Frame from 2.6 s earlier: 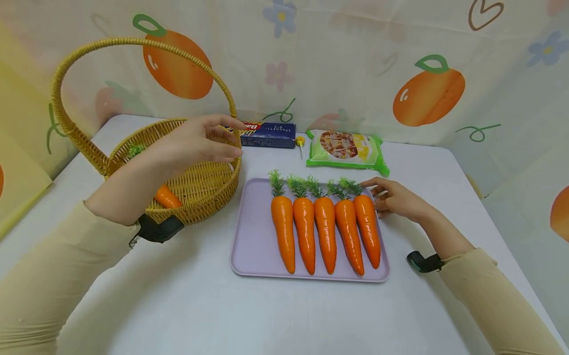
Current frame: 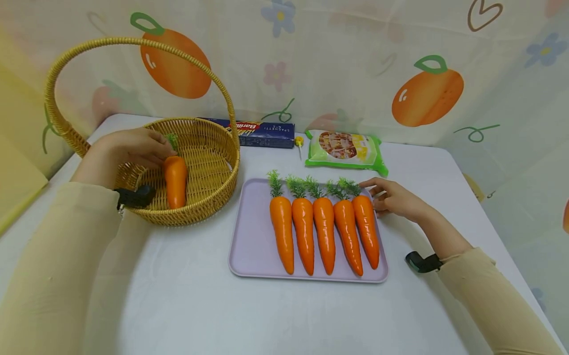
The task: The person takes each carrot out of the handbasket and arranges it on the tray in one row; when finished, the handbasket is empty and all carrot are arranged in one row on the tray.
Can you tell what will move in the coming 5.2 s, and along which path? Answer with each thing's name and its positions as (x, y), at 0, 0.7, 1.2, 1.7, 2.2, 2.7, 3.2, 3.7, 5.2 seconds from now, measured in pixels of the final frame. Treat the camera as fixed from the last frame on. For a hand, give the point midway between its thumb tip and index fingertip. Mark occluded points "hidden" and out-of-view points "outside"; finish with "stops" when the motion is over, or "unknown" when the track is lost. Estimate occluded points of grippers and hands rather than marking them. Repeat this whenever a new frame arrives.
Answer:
orange toy carrot with green leaves: (176, 179) (179, 182) (185, 178) (190, 178) (189, 178) (186, 179) (191, 154) (195, 145) (259, 198)
left hand: (170, 156) (182, 165) (184, 170) (192, 162) (195, 164) (193, 164) (197, 137) (198, 123) (258, 176)

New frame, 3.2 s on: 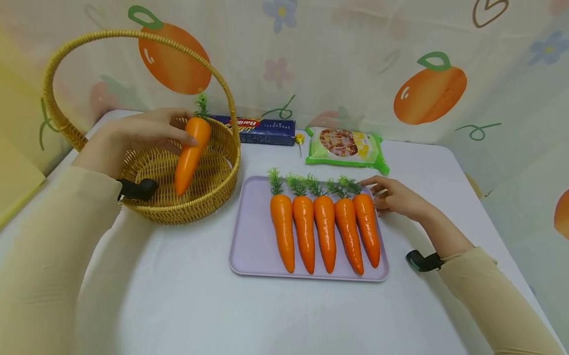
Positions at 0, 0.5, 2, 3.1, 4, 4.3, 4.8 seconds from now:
orange toy carrot with green leaves: (191, 152) (196, 142) (261, 196) (264, 216) (259, 221) stops
left hand: (196, 134) (198, 120) (258, 174) (260, 194) (258, 199) (258, 205) (255, 207)

